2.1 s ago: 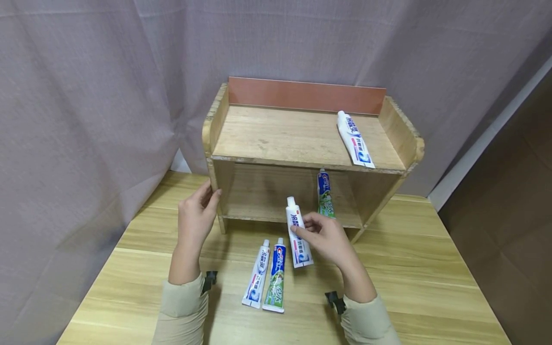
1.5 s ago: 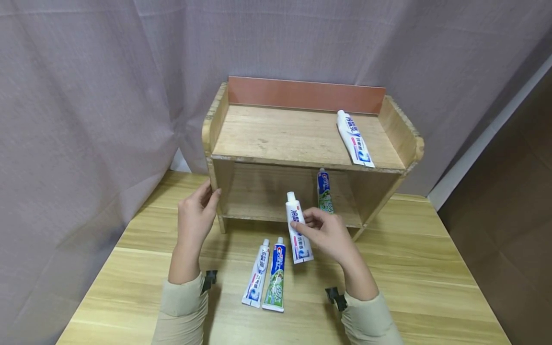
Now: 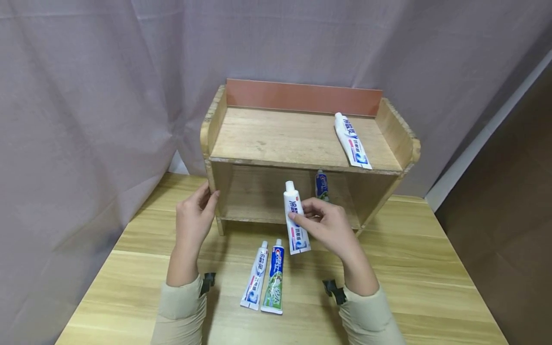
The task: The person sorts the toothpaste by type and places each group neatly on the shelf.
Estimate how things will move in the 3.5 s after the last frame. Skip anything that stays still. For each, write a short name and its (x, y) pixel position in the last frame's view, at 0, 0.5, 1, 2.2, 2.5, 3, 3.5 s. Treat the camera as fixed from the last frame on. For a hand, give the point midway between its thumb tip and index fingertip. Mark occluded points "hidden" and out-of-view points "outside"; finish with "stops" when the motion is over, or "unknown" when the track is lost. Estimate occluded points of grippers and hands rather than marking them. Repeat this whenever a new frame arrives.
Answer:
white toothpaste tube: (296, 219) (296, 213) (297, 203) (296, 169) (296, 152) (295, 132) (295, 127)
right hand: (302, 214) (303, 207) (303, 198) (304, 165) (303, 145) (302, 125) (303, 117)

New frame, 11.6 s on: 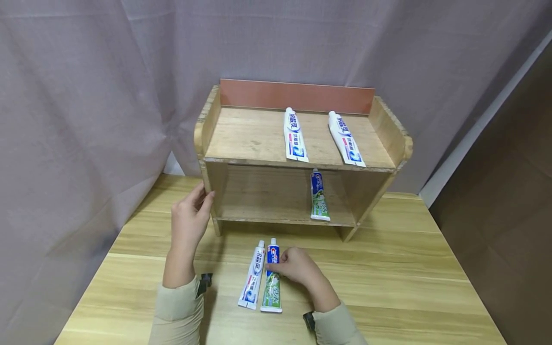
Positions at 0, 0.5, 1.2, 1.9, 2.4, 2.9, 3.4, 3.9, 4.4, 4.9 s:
blue and green toothpaste tube: (273, 277) (273, 277) (274, 277) (275, 277) (276, 276) (278, 275) (279, 272) (279, 268) stops

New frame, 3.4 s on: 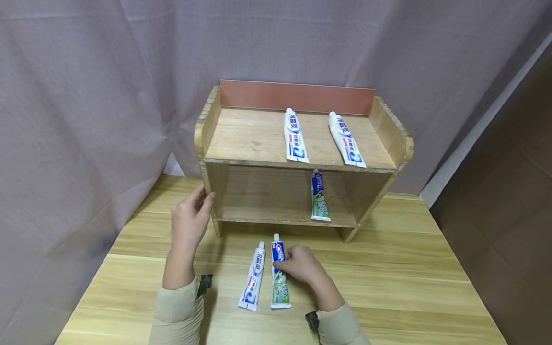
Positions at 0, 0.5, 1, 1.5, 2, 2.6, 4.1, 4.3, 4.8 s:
blue and green toothpaste tube: (279, 273) (279, 269) (279, 267) (279, 267) (278, 265) (278, 260) (280, 243) (279, 239) (280, 232)
right hand: (289, 264) (288, 261) (288, 259) (287, 258) (286, 257) (287, 253) (291, 237) (291, 234) (290, 227)

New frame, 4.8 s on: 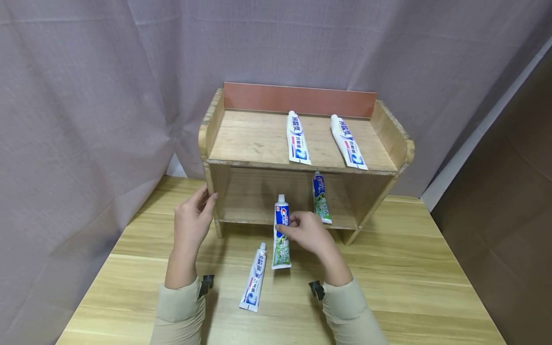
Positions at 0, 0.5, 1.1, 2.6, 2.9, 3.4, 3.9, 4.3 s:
blue and green toothpaste tube: (281, 233) (283, 225) (284, 216) (288, 197) (287, 194) stops
right hand: (291, 228) (293, 222) (295, 213) (296, 192) (296, 187) (296, 175) (295, 173) (294, 170)

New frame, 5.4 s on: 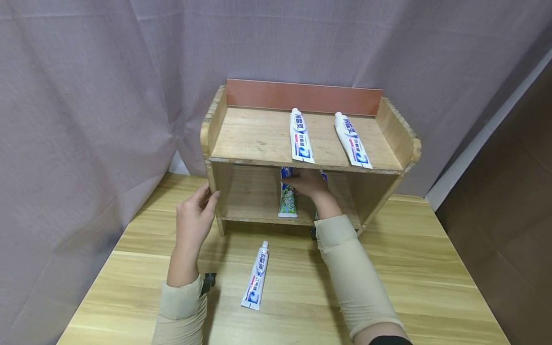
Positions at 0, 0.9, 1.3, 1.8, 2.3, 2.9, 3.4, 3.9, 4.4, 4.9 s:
right hand: (296, 170) (296, 172) (296, 172) (297, 173) (298, 177) (301, 186) (303, 191) (301, 196) (300, 200) (300, 205)

